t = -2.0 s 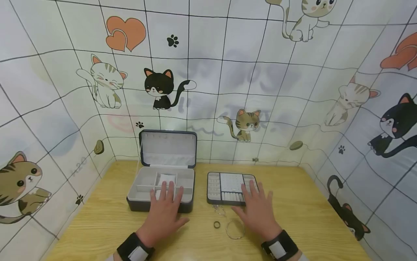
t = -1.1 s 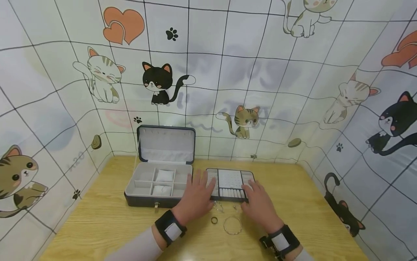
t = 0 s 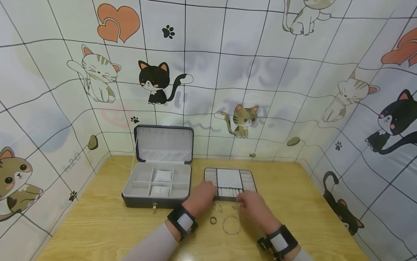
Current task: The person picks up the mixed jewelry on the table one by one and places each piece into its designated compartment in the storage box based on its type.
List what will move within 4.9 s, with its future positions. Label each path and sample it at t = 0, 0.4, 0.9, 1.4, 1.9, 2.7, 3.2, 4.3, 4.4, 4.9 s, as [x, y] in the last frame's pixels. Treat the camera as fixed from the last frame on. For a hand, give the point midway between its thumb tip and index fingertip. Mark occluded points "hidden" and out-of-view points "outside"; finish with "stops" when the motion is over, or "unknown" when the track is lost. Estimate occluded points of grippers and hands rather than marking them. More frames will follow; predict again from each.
small stud earring: hidden hidden hidden [241, 206] [242, 204] [243, 191] [243, 183] stops
right hand: [242, 205] [243, 209] [243, 210] [244, 210] [246, 206] [246, 194] [246, 185] [244, 186] [244, 186] [249, 184]

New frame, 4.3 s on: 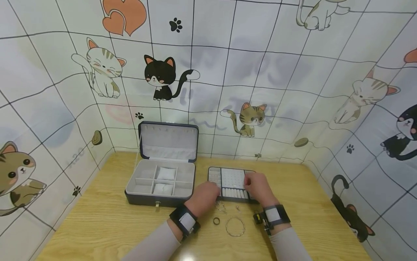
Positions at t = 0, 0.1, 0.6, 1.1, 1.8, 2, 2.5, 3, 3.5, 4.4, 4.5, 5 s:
right hand: [249, 187] [249, 187] [254, 185] [248, 186] [244, 187] [244, 186] [248, 182] [253, 181] [244, 192] [241, 205] stops

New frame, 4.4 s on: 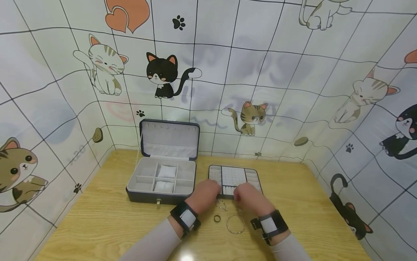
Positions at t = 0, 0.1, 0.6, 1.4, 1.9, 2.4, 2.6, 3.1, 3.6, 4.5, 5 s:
small gold earring: hidden hidden hidden [235, 204] [236, 201] [237, 199] [236, 198] [238, 193] [243, 180] [241, 180] [237, 181]
right hand: [242, 203] [242, 203] [241, 204] [241, 206] [239, 204] [240, 198] [240, 196] [240, 190] [246, 181] [245, 179] [241, 180]

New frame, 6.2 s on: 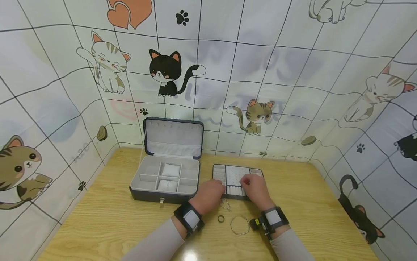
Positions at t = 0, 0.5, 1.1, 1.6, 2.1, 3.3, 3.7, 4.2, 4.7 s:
right hand: [244, 183] [244, 183] [251, 181] [252, 182] [251, 190] [263, 205] stops

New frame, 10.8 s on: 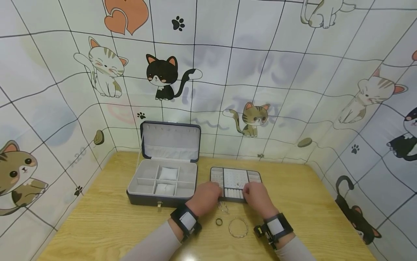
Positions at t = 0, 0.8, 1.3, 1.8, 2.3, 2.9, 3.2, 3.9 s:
right hand: [247, 194] [242, 195] [234, 201] [227, 214] [223, 223] [226, 222] [227, 222] [229, 220]

